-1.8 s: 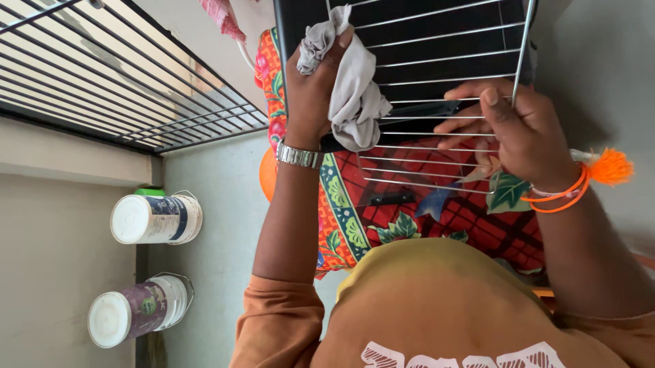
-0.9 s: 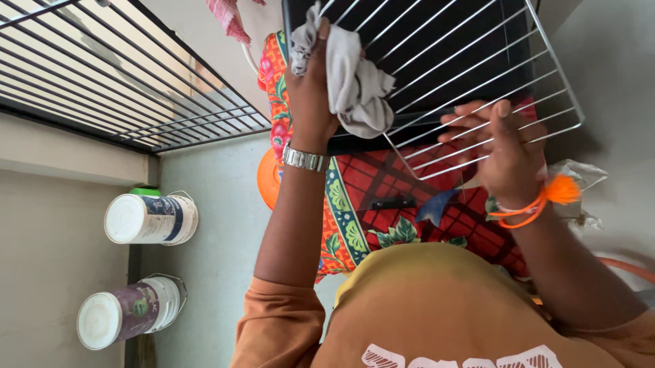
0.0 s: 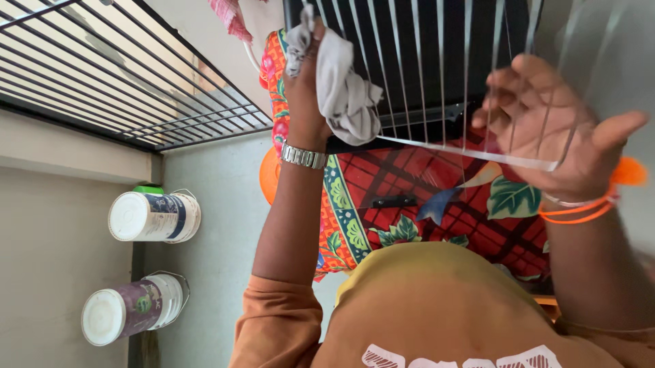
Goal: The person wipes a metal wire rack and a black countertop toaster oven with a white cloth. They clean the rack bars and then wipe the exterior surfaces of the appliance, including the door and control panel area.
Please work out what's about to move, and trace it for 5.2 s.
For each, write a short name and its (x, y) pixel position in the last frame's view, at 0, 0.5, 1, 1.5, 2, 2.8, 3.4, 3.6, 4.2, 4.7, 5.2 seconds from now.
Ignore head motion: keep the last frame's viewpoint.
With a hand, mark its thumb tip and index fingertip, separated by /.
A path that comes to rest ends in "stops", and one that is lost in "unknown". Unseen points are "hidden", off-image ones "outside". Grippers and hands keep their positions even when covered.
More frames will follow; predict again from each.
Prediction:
metal wire rack: (466, 51) (465, 42) (511, 68) (519, 55) (459, 51) (429, 54) (485, 67) (506, 62) (505, 80) (490, 48) (517, 55)
white cloth: (338, 82) (348, 80) (356, 87) (377, 101) (369, 93) (353, 84) (350, 92) (343, 86) (350, 67) (352, 80) (378, 87)
left hand: (317, 42)/(322, 22) (324, 40)/(335, 25) (341, 45)/(354, 31) (385, 78)/(385, 72) (369, 57)/(373, 58) (332, 43)/(340, 33) (302, 45)/(309, 29) (285, 48)/(298, 38) (300, 40)/(329, 16) (344, 51)/(341, 27) (384, 72)/(386, 47)
right hand: (626, 116)/(515, 69) (539, 83)/(470, 77) (574, 73)/(544, 110) (606, 62)/(518, 100) (529, 81)/(481, 84) (465, 137)/(446, 109) (552, 99)/(528, 123) (597, 91)/(571, 120) (581, 100)/(560, 124) (610, 92)/(585, 54) (548, 103)/(497, 85)

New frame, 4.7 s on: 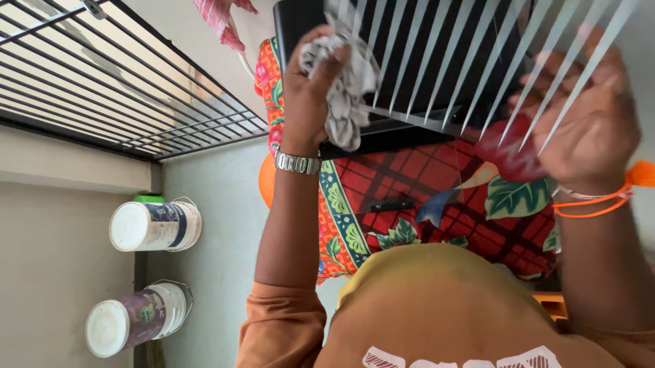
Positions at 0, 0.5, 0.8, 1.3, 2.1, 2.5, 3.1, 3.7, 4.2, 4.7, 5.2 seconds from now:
metal wire rack: (481, 46) (508, 52) (475, 61) (501, 69) (424, 79) (435, 72) (457, 142) (471, 76) (486, 80) (425, 70) (429, 65)
white cloth: (345, 82) (371, 88) (353, 79) (363, 90) (352, 85) (350, 81) (357, 87) (342, 83) (360, 96) (352, 83) (354, 77)
left hand: (336, 53)/(332, 30) (377, 73)/(377, 48) (345, 49)/(343, 27) (369, 70)/(365, 48) (344, 57)/(347, 41) (337, 52)/(342, 38) (340, 52)/(351, 33) (329, 45)/(327, 38) (361, 59)/(364, 47) (332, 41)/(337, 36) (326, 37)/(333, 27)
right hand: (602, 87)/(575, 50) (541, 99)/(489, 83) (515, 103)/(465, 121) (580, 79)/(565, 55) (524, 112)/(478, 67) (498, 109)/(464, 96) (533, 105)/(511, 130) (620, 107)/(537, 60) (550, 86)/(513, 89) (511, 116)/(501, 66) (476, 131)/(445, 120)

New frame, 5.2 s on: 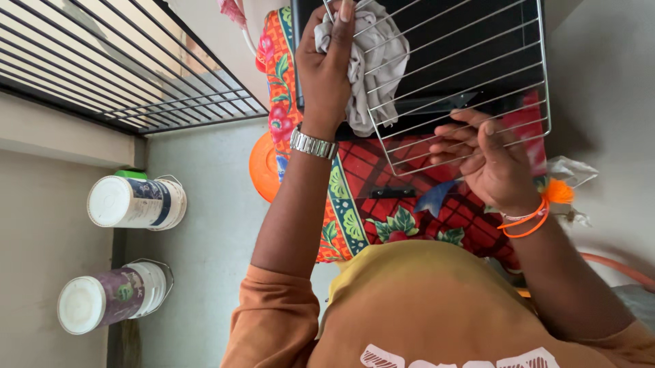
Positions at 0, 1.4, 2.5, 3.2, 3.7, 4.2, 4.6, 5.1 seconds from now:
metal wire rack: (450, 56) (480, 53) (448, 103) (438, 82) (454, 139) (474, 80) (466, 75) (505, 87)
white cloth: (370, 63) (373, 71) (379, 89) (374, 83) (373, 83) (376, 83) (379, 88) (377, 99)
left hand: (346, 18)/(352, 8) (355, 27)/(358, 13) (379, 39)/(384, 42) (344, 26)/(360, 36) (325, 25)/(361, 26) (363, 42)/(372, 27) (370, 43)/(378, 39) (364, 43)/(379, 44)
right hand: (491, 129)/(459, 116) (593, 121)/(535, 77) (504, 114)/(470, 97) (489, 126)/(469, 121) (531, 134)/(507, 145) (616, 97)/(561, 84) (520, 107)/(484, 102) (569, 86)/(545, 111)

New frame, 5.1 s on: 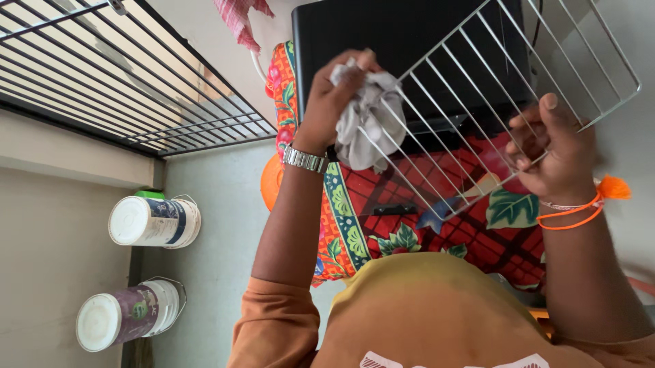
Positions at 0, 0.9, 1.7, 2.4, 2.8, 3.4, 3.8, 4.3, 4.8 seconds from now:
metal wire rack: (491, 102) (432, 75) (450, 159) (450, 92) (459, 84) (459, 124) (466, 107) (469, 91) (438, 114)
white cloth: (370, 114) (373, 103) (354, 97) (365, 101) (367, 97) (369, 94) (372, 97) (371, 104) (401, 70)
left hand: (357, 64)/(371, 64) (365, 64)/(366, 57) (298, 46)/(334, 43) (354, 62)/(357, 55) (343, 55)/(348, 45) (364, 54)/(367, 42) (394, 78)/(387, 47) (380, 72)/(381, 58) (426, 67)/(433, 27)
right hand: (554, 101)/(533, 124) (475, 147)/(457, 129) (539, 153)/(525, 167) (613, 130)/(547, 75) (514, 113)/(491, 92) (507, 96)/(488, 105) (525, 70)/(495, 86) (536, 51)/(521, 52) (512, 78)/(487, 87)

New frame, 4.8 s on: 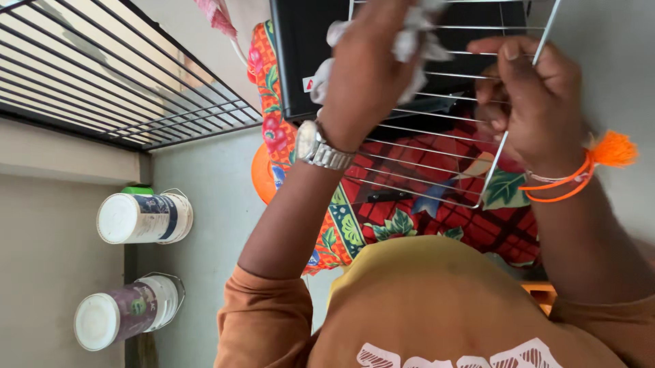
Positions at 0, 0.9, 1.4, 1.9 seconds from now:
metal wire rack: (435, 92) (533, 137) (490, 214) (495, 169)
white cloth: (394, 46) (383, 39) (411, 22) (454, 46)
left hand: (421, 42)/outside (392, 41)/(412, 4) (453, 9)/(435, 6) (450, 51)/(453, 1)
right hand: (513, 48)/(486, 60) outside/(616, 120) (553, 223)/(529, 207) (521, 200)/(510, 177)

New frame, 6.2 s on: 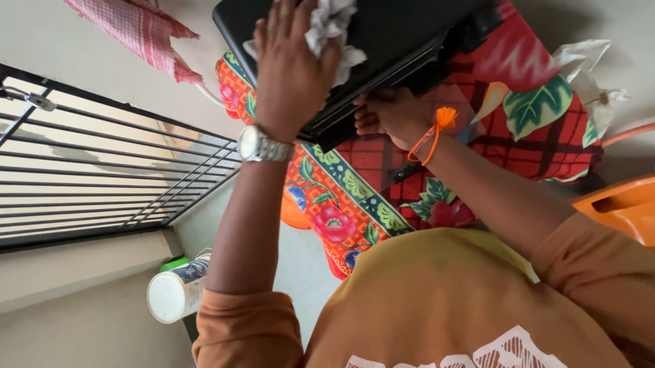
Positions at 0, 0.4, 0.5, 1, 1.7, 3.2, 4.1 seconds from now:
white cloth: (322, 36) (268, 15) (259, 14) (279, 29) (312, 52) (398, 4) (420, 63)
left hand: (331, 39)/outside (270, 7)/outside outside (339, 13)/outside (245, 92)/(225, 57) (240, 88)/(227, 72) (328, 133)/(262, 57)
right hand: (363, 100)/(361, 103) (354, 101)/(351, 111) (352, 123)/(349, 133) (270, 22)/outside (291, 104)/(276, 53) (392, 44)/(392, 7) (418, 87)/(432, 57)

